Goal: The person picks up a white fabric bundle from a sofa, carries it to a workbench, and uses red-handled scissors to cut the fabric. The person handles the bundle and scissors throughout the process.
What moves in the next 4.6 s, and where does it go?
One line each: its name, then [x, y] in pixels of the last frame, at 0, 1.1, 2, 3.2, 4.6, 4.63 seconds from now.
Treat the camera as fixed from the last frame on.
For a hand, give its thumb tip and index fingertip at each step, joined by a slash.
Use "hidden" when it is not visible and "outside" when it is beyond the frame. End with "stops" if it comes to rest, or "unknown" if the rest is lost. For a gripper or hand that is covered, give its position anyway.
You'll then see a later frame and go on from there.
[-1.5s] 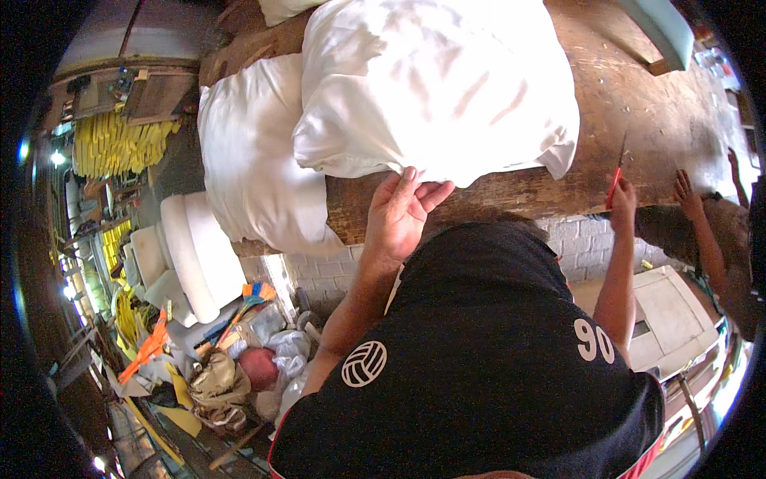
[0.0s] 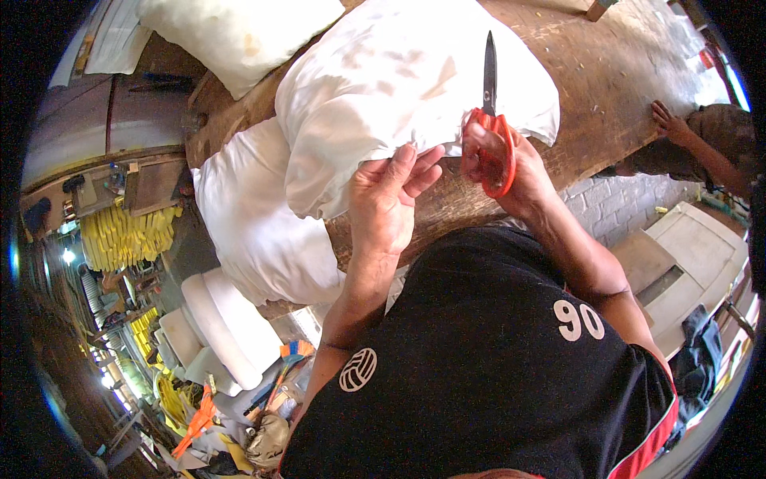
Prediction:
white fabric-covered pillow: [413, 90] [419, 69] [413, 73] [402, 107] [425, 107] [425, 108]
red-handled scissors: [490, 120] [487, 194] [487, 189] [526, 112] [550, 187] [551, 189]
left hand: [405, 149]/[416, 146] [413, 121]/[415, 110] [426, 129]/[429, 122] [356, 158]/[336, 144] [337, 188]/[326, 191] [338, 194]/[332, 195]
right hand: [478, 126]/[471, 122] [509, 183]/[468, 243] [502, 182]/[467, 233] [517, 110]/[521, 105] [549, 190]/[562, 179] [548, 186]/[560, 178]

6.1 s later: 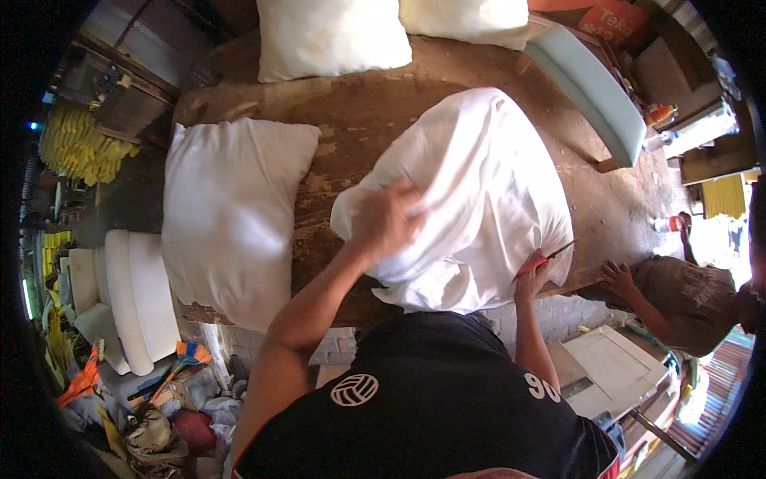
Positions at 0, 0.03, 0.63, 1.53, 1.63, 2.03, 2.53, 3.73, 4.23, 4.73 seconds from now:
white fabric-covered pillow: [467, 204] [466, 201] [488, 206] [455, 154] [446, 159] [437, 163] [443, 186] [466, 180] [434, 177] [436, 174]
red-handled scissors: [545, 260] [551, 262] [553, 258] [547, 204] [538, 220] [508, 235] [518, 248] [502, 254] [467, 235] [441, 235]
left hand: [424, 214]/[425, 199] [437, 233]/[441, 216] [478, 300]/[491, 286] [359, 163]/[352, 154] [339, 180]/[330, 172] [384, 230]/[380, 225] [352, 279]/[354, 277] [441, 257]/[447, 251] [392, 249]/[389, 234] [394, 243]/[393, 227]
right hand: [533, 253]/[537, 251] [539, 252]/[540, 251] [546, 251]/[542, 255] [535, 198]/[533, 202] [529, 216]/[527, 217] [497, 228]/[495, 229] [495, 246]/[494, 246] [475, 262]/[479, 254] [447, 249]/[450, 238] [434, 247]/[440, 237]

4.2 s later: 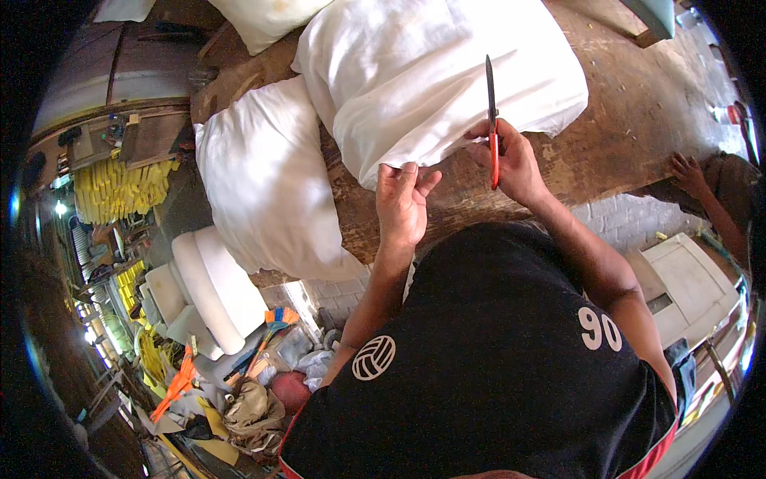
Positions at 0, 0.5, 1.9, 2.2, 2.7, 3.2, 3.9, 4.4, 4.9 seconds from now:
red-handled scissors: [493, 129] [467, 136] [491, 183] stops
left hand: [410, 163]/[404, 148] [411, 155]/[407, 139] [405, 122]/[405, 117] stops
right hand: [473, 149]/[475, 136] [462, 150]/[467, 138] [508, 168]/[484, 225] [506, 171]/[482, 229] stops

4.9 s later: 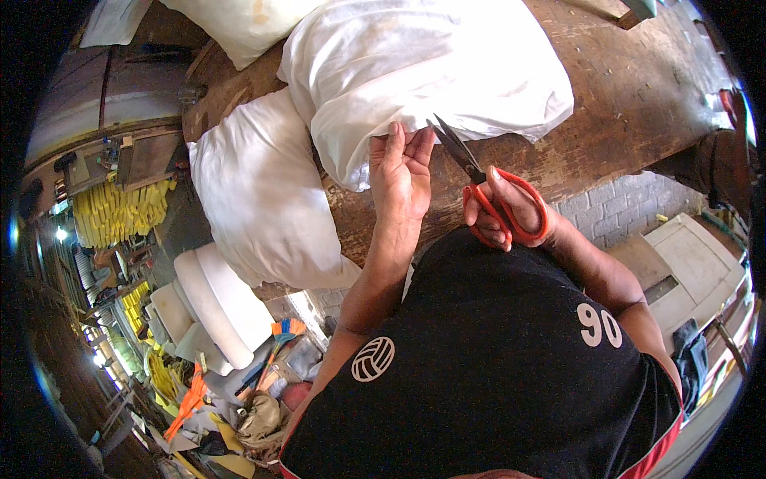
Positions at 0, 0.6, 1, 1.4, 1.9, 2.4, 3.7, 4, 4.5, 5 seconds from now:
red-handled scissors: [479, 180] [477, 176] [478, 181] [476, 181] [478, 182] [476, 178] [486, 132] [460, 137] [459, 156] [481, 164]
left hand: [394, 126]/[395, 120] [395, 126]/[396, 120] [395, 126]/[396, 120] [396, 128]/[396, 121] [395, 129]/[395, 123] [398, 129]/[396, 122] [400, 135]/[401, 124] [402, 143]/[403, 131] [423, 155]/[434, 150] [408, 138]/[411, 131]
right hand: [491, 165]/[478, 223] [493, 161]/[471, 220] [492, 166]/[473, 224] [488, 166]/[474, 222] [493, 165]/[474, 223] [489, 163]/[475, 221] [461, 146]/[468, 129] [448, 150]/[449, 134] [460, 167]/[456, 151] [480, 164]/[466, 195]

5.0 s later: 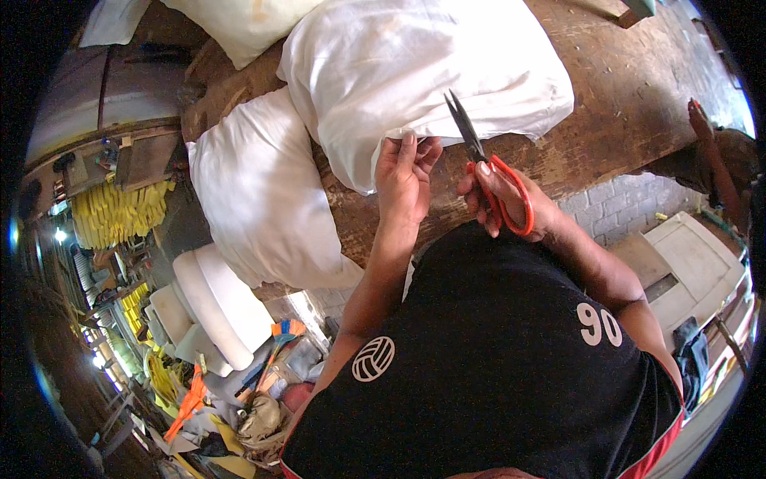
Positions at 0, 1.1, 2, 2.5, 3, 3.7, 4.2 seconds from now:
white fabric-covered pillow: [421, 72] [424, 72] [422, 82] [422, 82] [424, 85] stops
red-handled scissors: [481, 162] [476, 182] [466, 147] [447, 183] [464, 147] [462, 141] [459, 146]
left hand: [407, 136]/[411, 129] [414, 127]/[416, 125] [425, 156]/[429, 150] [431, 161]/[434, 157] [433, 163]/[439, 163] [436, 168]/[429, 165] [430, 168]/[431, 167]
right hand: [480, 161]/[467, 193] [489, 165]/[467, 226] [457, 164]/[460, 142] [460, 185]/[462, 164] [452, 163]/[450, 147] [446, 161]/[443, 150] [444, 163]/[445, 154]

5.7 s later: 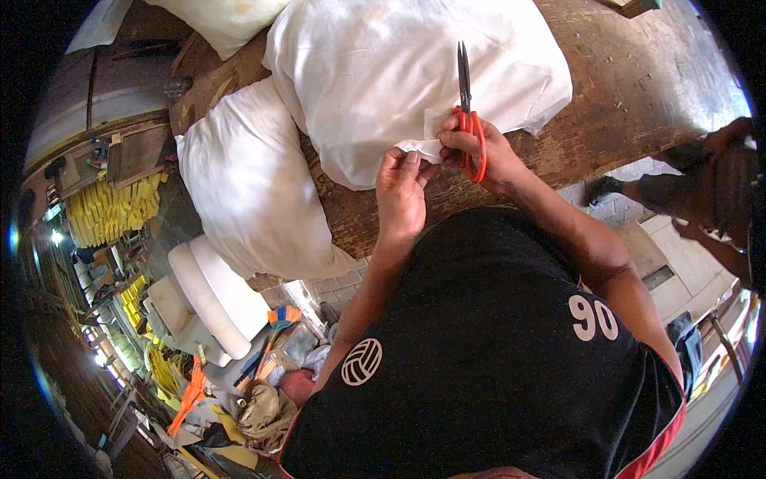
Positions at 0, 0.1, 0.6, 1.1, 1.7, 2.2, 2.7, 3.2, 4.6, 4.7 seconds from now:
white fabric-covered pillow: [414, 77] [413, 77] [413, 71] [409, 64] stops
red-handled scissors: [467, 117] [469, 120] [472, 143] [462, 163] [463, 160] [464, 160] [461, 159] [453, 162] stops
left hand: [412, 153]/[414, 147] [411, 153]/[413, 148] [392, 145]/[393, 139] [383, 130]/[382, 129] [388, 123]/[385, 123] [390, 123]/[385, 122] [390, 122]/[387, 122] stops
right hand: [447, 136]/[446, 128] [447, 140]/[447, 129] [456, 158]/[454, 158] [472, 150]/[467, 204] [475, 139]/[467, 205] [478, 138]/[465, 205] [476, 138]/[461, 206] [459, 154]/[454, 197] [471, 143]/[459, 210] [472, 143]/[460, 210]

